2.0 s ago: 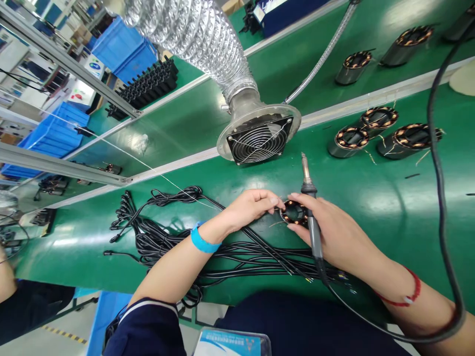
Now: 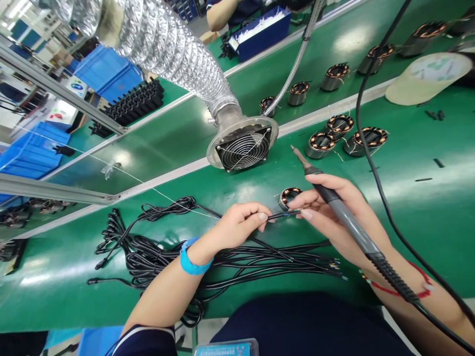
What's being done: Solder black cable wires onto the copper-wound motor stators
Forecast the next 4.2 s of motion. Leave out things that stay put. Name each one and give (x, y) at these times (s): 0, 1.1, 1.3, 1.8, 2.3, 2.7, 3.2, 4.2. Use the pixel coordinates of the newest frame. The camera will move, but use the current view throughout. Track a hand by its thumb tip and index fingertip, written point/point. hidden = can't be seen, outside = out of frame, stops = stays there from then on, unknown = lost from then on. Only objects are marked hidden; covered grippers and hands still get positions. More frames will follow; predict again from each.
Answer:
soldering iron: (338, 208) (316, 217) (341, 219) (342, 239) (337, 240) (339, 241) (334, 232) (298, 206)
thin silver solder wire: (145, 184) (145, 184) (159, 180) (164, 184) (169, 186) (172, 187) (173, 188) (161, 186)
left hand: (269, 214)/(270, 223) (281, 213)/(274, 217) (269, 200)/(268, 204) (268, 199)/(268, 204) (269, 198)/(267, 204) (268, 198)/(267, 202) stops
right hand: (299, 208)/(304, 181) (288, 211)/(289, 186) (305, 206)/(304, 180) (312, 225)/(317, 224) (306, 227)/(309, 224) (307, 226)/(312, 221) (305, 223)/(305, 207) (279, 201)/(271, 184)

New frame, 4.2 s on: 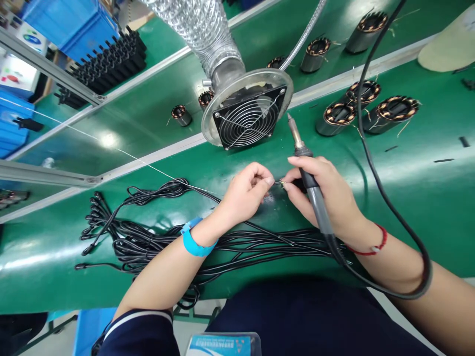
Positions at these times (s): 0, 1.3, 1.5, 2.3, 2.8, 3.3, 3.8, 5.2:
soldering iron: (312, 188) (330, 189) (323, 185) (373, 227) (360, 233) (362, 230) (337, 196) (312, 200)
copper-wound motor stator: (298, 184) (308, 183) (305, 181) (300, 181) (300, 181) (300, 181) (300, 181) (291, 184)
bundled black cable: (165, 190) (165, 190) (165, 191) (173, 188) (175, 188) (175, 187) (175, 188) (171, 191)
thin silver solder wire: (141, 161) (146, 159) (146, 159) (155, 169) (161, 171) (162, 172) (160, 171) (166, 160)
left hand: (273, 179)/(269, 183) (282, 187)/(282, 189) (272, 185)/(275, 190) (274, 186)/(270, 189) (273, 186)/(269, 188) (273, 185)/(271, 186) (274, 185)/(271, 187) (272, 191)/(274, 195)
right hand: (287, 183)/(282, 160) (290, 185)/(297, 153) (291, 184)/(292, 156) (327, 210)/(330, 197) (318, 215)/(316, 212) (317, 216)/(317, 202) (306, 189)/(294, 162) (291, 192)/(282, 170)

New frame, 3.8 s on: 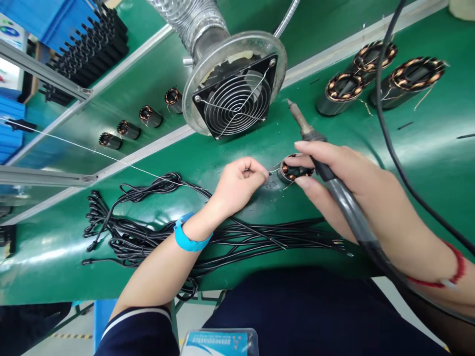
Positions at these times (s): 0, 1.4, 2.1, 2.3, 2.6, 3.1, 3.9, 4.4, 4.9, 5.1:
soldering iron: (335, 186) (308, 190) (316, 187) (318, 187) (317, 184) (333, 187) (341, 201) (305, 176) (381, 240) (383, 244)
copper-wound motor stator: (295, 170) (286, 173) (288, 168) (289, 167) (287, 168) (292, 167) (288, 167) (283, 165) (291, 168) (291, 168)
thin silver solder wire: (135, 168) (140, 155) (144, 145) (136, 169) (142, 156) (139, 167) (142, 166) (136, 168) (144, 171) (148, 171)
left hand: (267, 176)/(264, 177) (265, 182)/(268, 186) (270, 180)/(272, 189) (274, 184)/(278, 188) (264, 179)/(270, 185) (263, 179)/(268, 183) (262, 184)/(267, 188) (260, 180)/(263, 183) (267, 186)/(268, 189) (267, 186)/(268, 189)
right hand: (301, 179)/(286, 148) (286, 182)/(274, 158) (289, 182)/(283, 151) (288, 181)/(286, 149) (290, 185)/(278, 157) (299, 179)/(292, 150) (305, 186)/(294, 164) (280, 171)/(271, 147) (332, 217)/(331, 207) (335, 223)/(333, 222)

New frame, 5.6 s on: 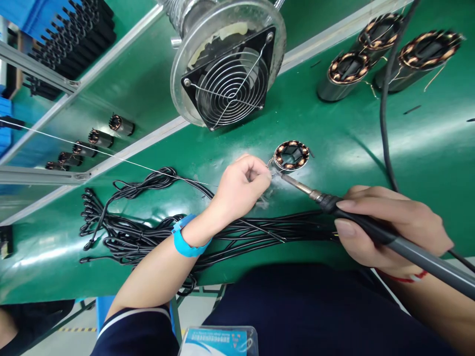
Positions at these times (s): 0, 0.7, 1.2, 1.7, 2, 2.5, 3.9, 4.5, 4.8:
soldering iron: (380, 234) (360, 183) (314, 167) (314, 172) (310, 175) (312, 166) (366, 111) (348, 146) (311, 166)
copper-wound motor stator: (290, 157) (290, 158) (285, 159) (289, 170) (287, 172) (281, 171) (205, 144) stops
copper-wound motor stator: (344, 75) (344, 75) (344, 75) (344, 75) (344, 75) (344, 75) (347, 65) (291, 136) (277, 159)
thin silver solder wire: (137, 165) (134, 164) (124, 161) (123, 160) (126, 165) (115, 150) (49, 135) (72, 122) (90, 121)
left hand: (265, 177)/(265, 181) (266, 177)/(267, 179) (268, 178)/(264, 171) (272, 168)/(259, 174) (284, 165)/(268, 176) (272, 171)/(271, 182) (270, 195)/(268, 200) (246, 172)/(246, 169) (244, 161)/(242, 154)
right hand: (329, 215)/(330, 213) (310, 171)/(293, 148) (288, 168)/(272, 143) (286, 177)/(275, 149) (286, 179)/(273, 152) (287, 162)/(278, 138) (342, 111)/(318, 101) (326, 126)/(302, 129) (280, 172)/(286, 142)

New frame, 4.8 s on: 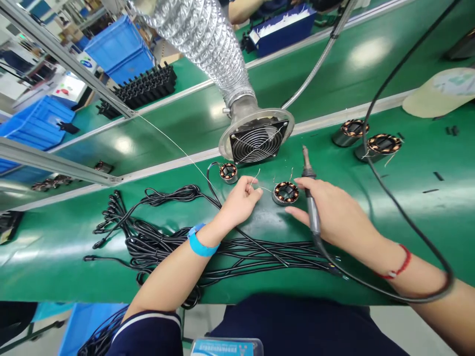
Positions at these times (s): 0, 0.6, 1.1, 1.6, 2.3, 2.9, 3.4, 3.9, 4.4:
soldering iron: (311, 203) (307, 216) (303, 219) (310, 217) (340, 204) (329, 214) (325, 212) (344, 219) (354, 246)
copper-wound motor stator: (286, 194) (291, 208) (288, 209) (292, 208) (299, 201) stops
bundled black cable: (254, 240) (254, 240) (254, 240) (254, 240) (231, 215) (220, 200) stops
thin silver solder wire: (178, 149) (177, 159) (185, 157) (190, 147) (180, 153) (180, 153) (180, 153) (185, 158) (194, 164)
left hand: (260, 191)/(259, 185) (278, 211)/(282, 214) (274, 208)/(273, 216) (266, 200)/(265, 208) (275, 247)/(273, 247) (283, 213)/(276, 214) (279, 206)/(274, 219) (276, 207)/(275, 213) (275, 205)/(275, 211)
right hand: (288, 203)/(294, 183) (289, 215)/(284, 198) (283, 218)/(282, 198) (290, 217)/(286, 199) (315, 206)/(312, 179) (292, 205)/(295, 183) (288, 208)/(296, 182) (310, 208)/(308, 184) (324, 231)/(320, 230)

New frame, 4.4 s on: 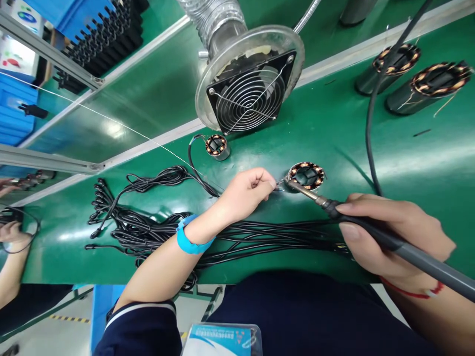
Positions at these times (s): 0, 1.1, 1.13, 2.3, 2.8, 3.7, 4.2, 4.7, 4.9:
soldering iron: (382, 237) (373, 227) (370, 224) (317, 192) (327, 188) (317, 182) (387, 211) (379, 235) (378, 235)
copper-wound motor stator: (305, 178) (305, 178) (305, 178) (296, 180) (298, 178) (295, 177) (303, 173) stops
thin silver solder wire: (148, 139) (152, 144) (152, 144) (135, 139) (139, 134) (148, 136) (150, 139) (159, 140) (160, 141)
left hand: (273, 184)/(272, 191) (277, 180)/(274, 187) (277, 180)/(274, 187) (277, 184)/(274, 189) (273, 184)/(273, 190) (273, 179)/(270, 183) (273, 179)/(273, 184) stops
right hand: (337, 216)/(332, 215) (326, 211)/(325, 191) (325, 209)/(325, 186) (288, 186)/(284, 162) (301, 183)/(287, 161) (291, 177)/(280, 154) (334, 195)/(339, 169) (333, 214)/(332, 208) (335, 214)/(331, 208)

